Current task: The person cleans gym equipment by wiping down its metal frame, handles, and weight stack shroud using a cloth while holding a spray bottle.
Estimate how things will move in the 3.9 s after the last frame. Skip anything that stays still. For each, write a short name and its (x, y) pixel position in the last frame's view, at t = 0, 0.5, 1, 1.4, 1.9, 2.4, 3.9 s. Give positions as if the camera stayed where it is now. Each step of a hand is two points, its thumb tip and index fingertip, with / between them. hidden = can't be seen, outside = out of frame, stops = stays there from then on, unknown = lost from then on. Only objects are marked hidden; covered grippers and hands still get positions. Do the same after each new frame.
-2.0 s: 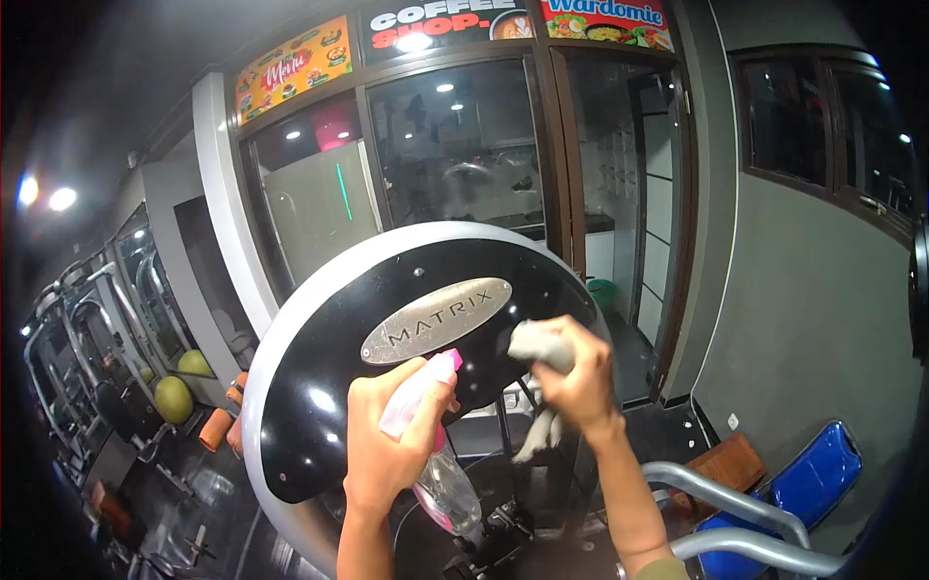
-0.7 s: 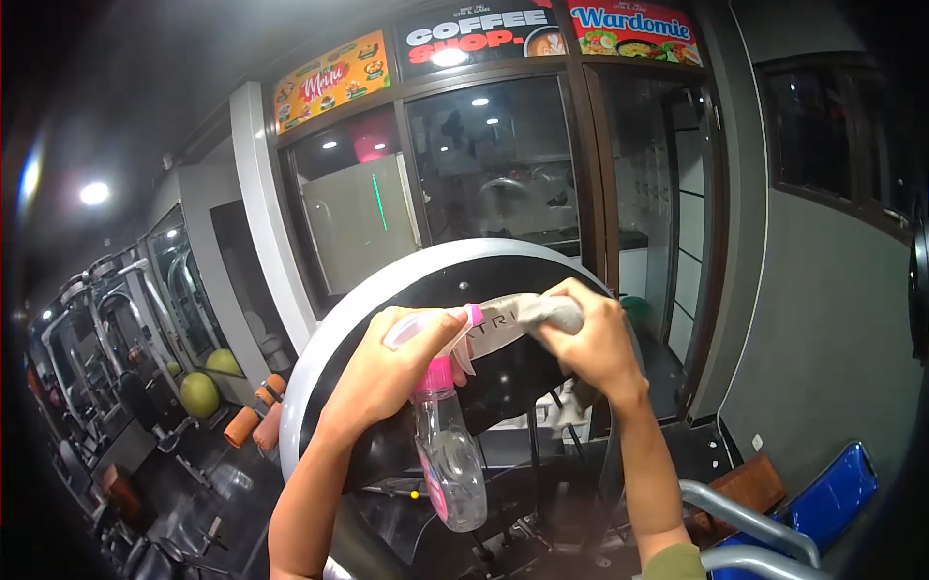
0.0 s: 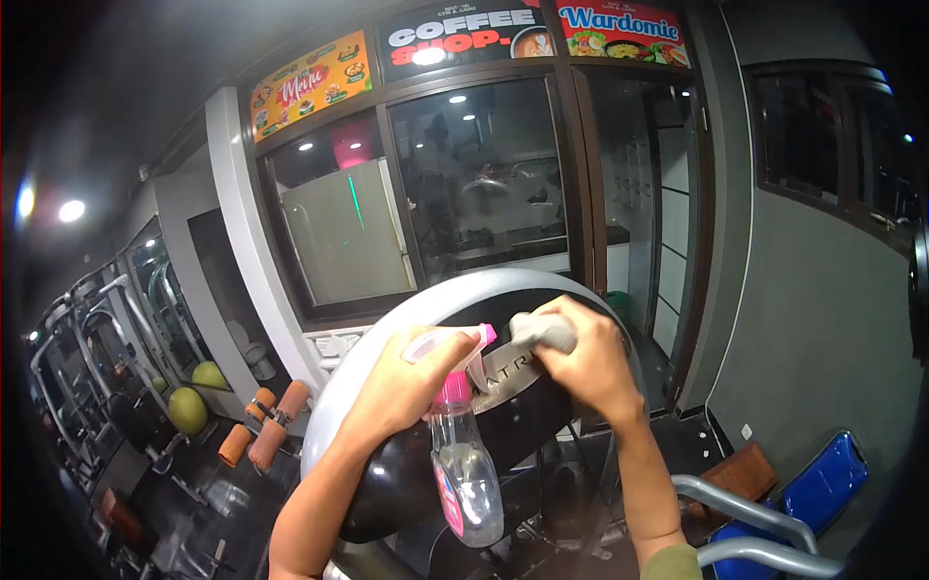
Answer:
clear spray bottle with pink nozzle: (460, 442) (457, 428) (462, 402) (465, 401) (472, 400) (478, 409) (550, 429)
grey cleaning cloth: (543, 333) (519, 316) (515, 298) (495, 265) (531, 274) (576, 299) (576, 360)
left hand: (474, 334)/(469, 357) (473, 330)/(475, 365) (464, 304)/(480, 344) (464, 301)/(477, 338) (473, 302)/(483, 344) (478, 305)/(488, 344) (563, 366)/(557, 391)
right hand: (536, 343)/(543, 318) (515, 323)/(516, 300) (512, 306)/(513, 284) (490, 273)/(491, 261) (528, 280)/(527, 269) (569, 300)/(573, 288) (568, 371)/(567, 343)

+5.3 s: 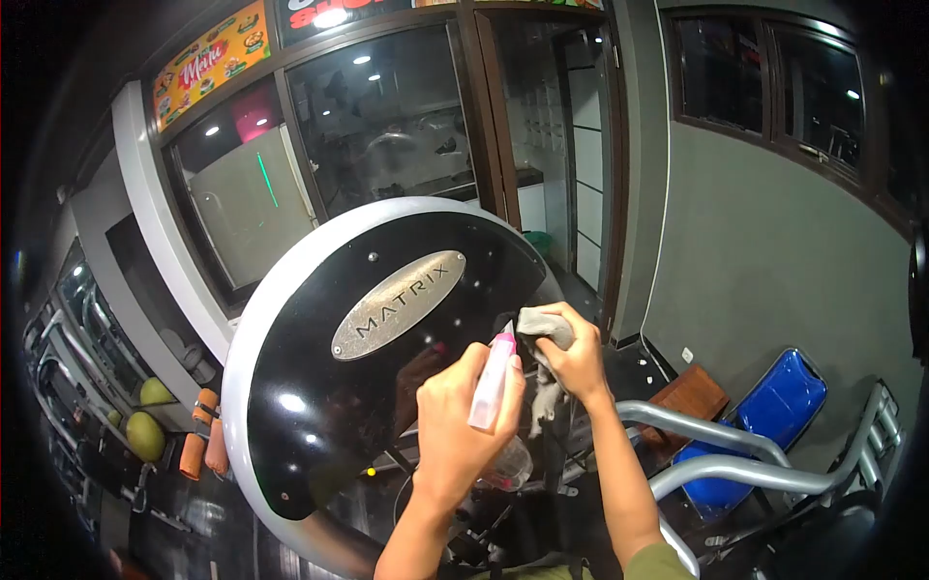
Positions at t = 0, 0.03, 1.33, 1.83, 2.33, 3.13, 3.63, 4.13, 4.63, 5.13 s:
clear spray bottle with pink nozzle: (498, 409) (504, 410) (530, 372) (528, 360) (513, 332) (509, 324) (528, 314) (535, 309) (537, 319) (540, 322)
grey cleaning cloth: (544, 336) (552, 336) (541, 293) (529, 283) (506, 261) (488, 202) (489, 194) (526, 220) (532, 234) (538, 271)
left hand: (514, 358)/(496, 374) (521, 359)/(502, 374) (543, 332)/(523, 344) (537, 312)/(524, 334) (520, 282)/(509, 304) (512, 277)/(502, 302) (534, 267)/(521, 290) (543, 272)/(528, 293) (545, 284)/(533, 305) (549, 286)/(534, 306)
right hand: (538, 338)/(537, 316) (546, 335)/(543, 315) (537, 297)/(538, 278) (520, 292)/(525, 271) (502, 269)/(499, 251) (477, 203)/(477, 197) (481, 191)/(477, 188) (519, 218)/(517, 212) (526, 239)/(528, 227) (534, 279)/(541, 257)

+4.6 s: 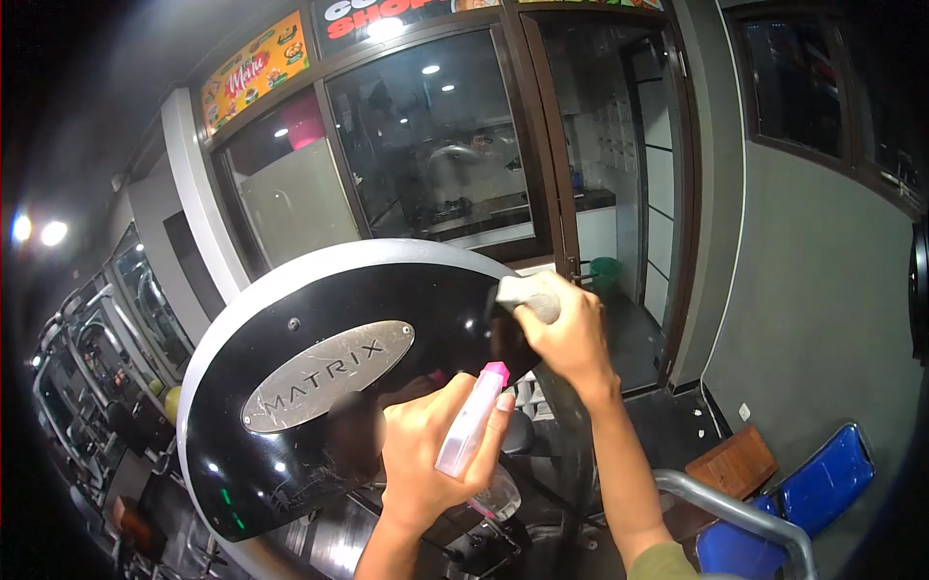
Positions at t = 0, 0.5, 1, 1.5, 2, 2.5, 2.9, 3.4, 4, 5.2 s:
clear spray bottle with pink nozzle: (476, 442) (480, 447) (489, 443) (523, 432) (556, 460) (546, 467) (539, 473) (527, 477) (542, 478) (536, 495)
grey cleaning cloth: (528, 297) (529, 350) (542, 369) (546, 282) (606, 380) (587, 373) (571, 384) (567, 387) (614, 418) (605, 408)
left hand: (500, 393)/(479, 419) (505, 397)/(480, 420) (516, 400)/(490, 417) (542, 396)/(521, 406) (574, 426)/(569, 430) (559, 434)/(557, 437) (549, 440)/(552, 441) (542, 445)/(546, 440) (555, 439)/(556, 440) (559, 472)/(554, 474)
right hand: (518, 304)/(525, 286) (521, 361)/(535, 332) (534, 374)/(545, 346) (537, 285)/(536, 271) (587, 340)/(583, 335) (580, 390)/(586, 359) (576, 396)/(568, 370) (573, 390)/(563, 373) (601, 425)/(613, 400) (603, 386)/(608, 375)

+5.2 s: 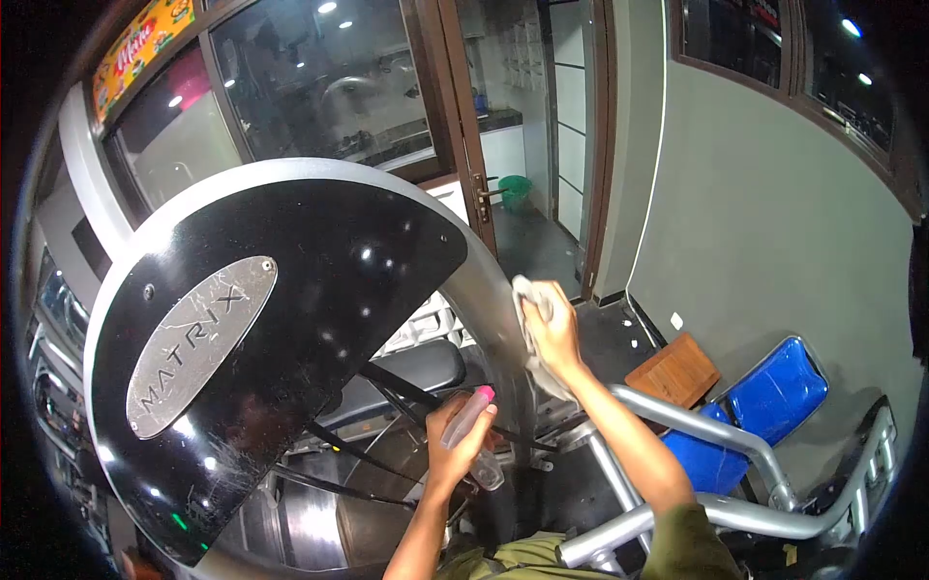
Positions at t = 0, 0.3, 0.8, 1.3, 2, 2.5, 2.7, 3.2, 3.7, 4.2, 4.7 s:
clear spray bottle with pink nozzle: (473, 438) (471, 438) (461, 439) (452, 448) (463, 453) (470, 455) (476, 454) (478, 451) (487, 460) (481, 461) (468, 463)
grey cleaning cloth: (531, 326) (535, 353) (508, 354) (506, 344) (526, 401) (528, 392) (528, 406) (518, 429) (526, 428) (522, 421) (514, 412)
left hand: (492, 408)/(487, 410) (489, 410)/(488, 408) (481, 414)/(483, 413) (477, 426)/(477, 422) (487, 435)/(487, 435) (493, 442)/(488, 447) (496, 441)/(491, 446) (499, 440)/(492, 446) (508, 454)/(501, 455) (500, 454)/(496, 458) (486, 449)/(483, 454)
right hand: (525, 302)/(529, 289) (534, 325)/(538, 325) (504, 366)/(515, 343) (500, 352)/(513, 331) (540, 374)/(543, 374) (536, 385)/(537, 382) (534, 398)/(541, 395) (532, 415)/(539, 412) (536, 413)/(542, 409) (529, 414)/(539, 409) (527, 401)/(531, 396)

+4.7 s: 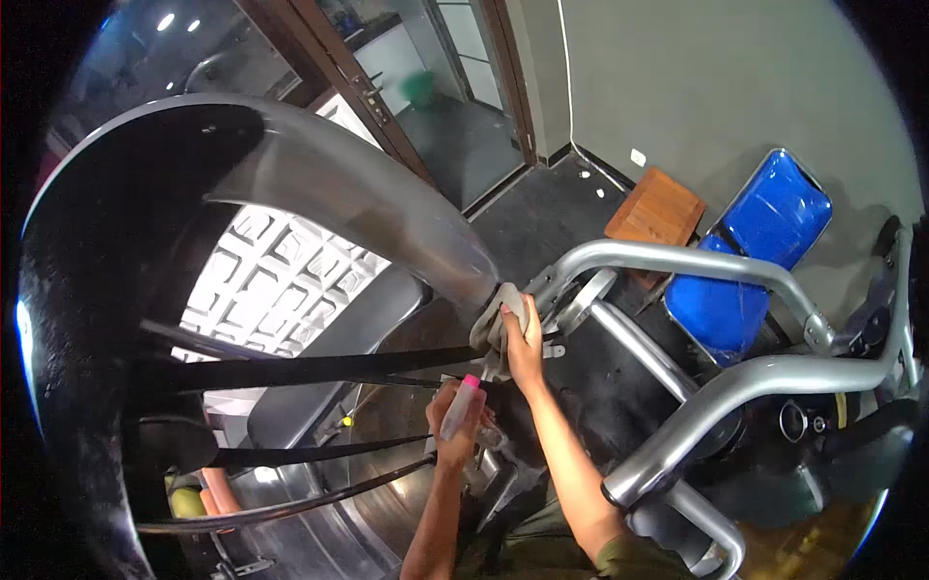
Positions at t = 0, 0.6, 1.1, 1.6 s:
clear spray bottle with pink nozzle: (466, 418) (384, 476) (334, 469) (337, 451)
grey cleaning cloth: (496, 326) (406, 402) (395, 442) (408, 425)
left hand: (480, 391)/(479, 398) (383, 448)/(389, 451) (313, 437)/(325, 443) (308, 417)/(326, 424)
right hand: (507, 306)/(509, 297) (397, 388)/(388, 354) (393, 435)/(385, 411) (410, 424)/(402, 398)

